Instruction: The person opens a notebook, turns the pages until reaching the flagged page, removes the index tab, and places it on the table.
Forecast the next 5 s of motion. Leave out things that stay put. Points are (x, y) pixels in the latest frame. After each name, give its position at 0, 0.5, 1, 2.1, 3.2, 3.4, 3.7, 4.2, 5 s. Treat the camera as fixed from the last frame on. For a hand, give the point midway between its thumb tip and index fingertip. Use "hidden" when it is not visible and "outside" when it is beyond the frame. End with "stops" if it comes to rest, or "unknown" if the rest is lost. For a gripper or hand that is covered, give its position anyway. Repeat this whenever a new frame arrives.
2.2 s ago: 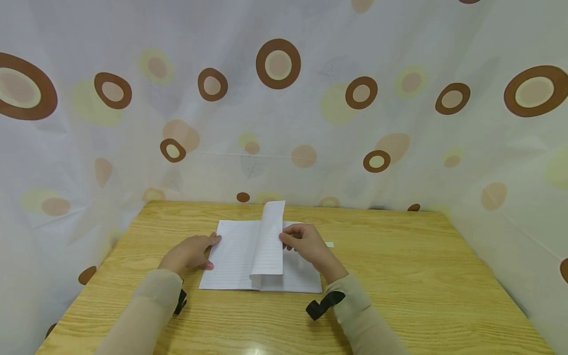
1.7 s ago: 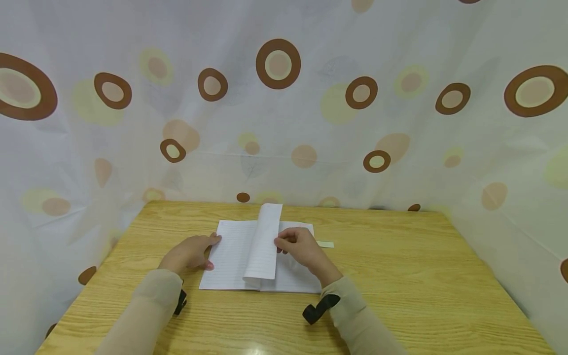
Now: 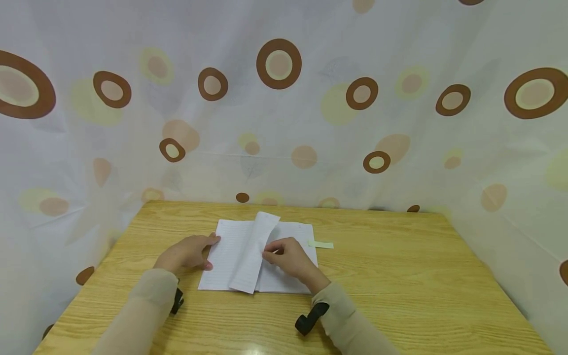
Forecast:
white lined notebook page: (253, 251) (251, 253) (235, 252) stops
right hand: (273, 251) (268, 254) (265, 260) (264, 268) (264, 268) (264, 268) (265, 268) (264, 267) (269, 259)

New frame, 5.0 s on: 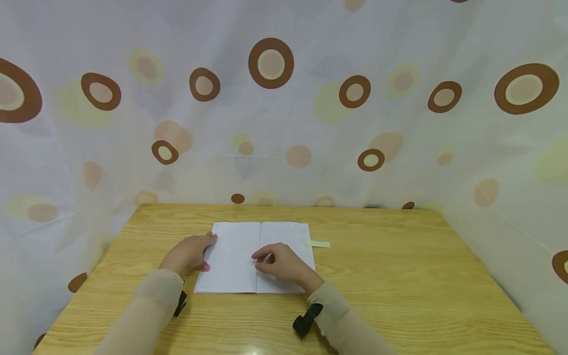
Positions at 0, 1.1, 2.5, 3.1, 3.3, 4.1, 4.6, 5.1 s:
right hand: (265, 259) (290, 242) (323, 232) (332, 233) (333, 235) (335, 239) stops

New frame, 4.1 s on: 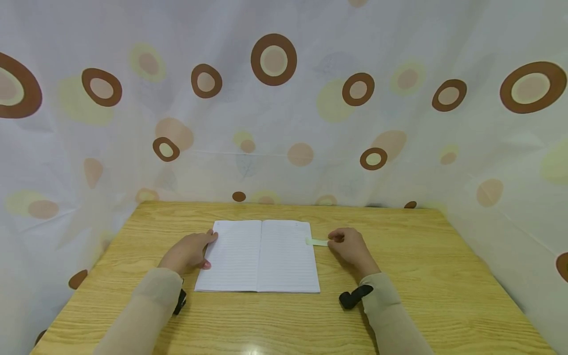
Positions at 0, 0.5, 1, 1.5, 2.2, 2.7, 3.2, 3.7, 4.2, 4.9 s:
pale green index tab: (319, 242) (318, 242) (318, 242) (319, 242) (318, 242) (318, 240) (318, 240) (320, 239) (324, 236) (334, 234)
right hand: (337, 238) (337, 238) (337, 239) (337, 238) (337, 237) (337, 236) (337, 235) (339, 233) (343, 231) (353, 229)

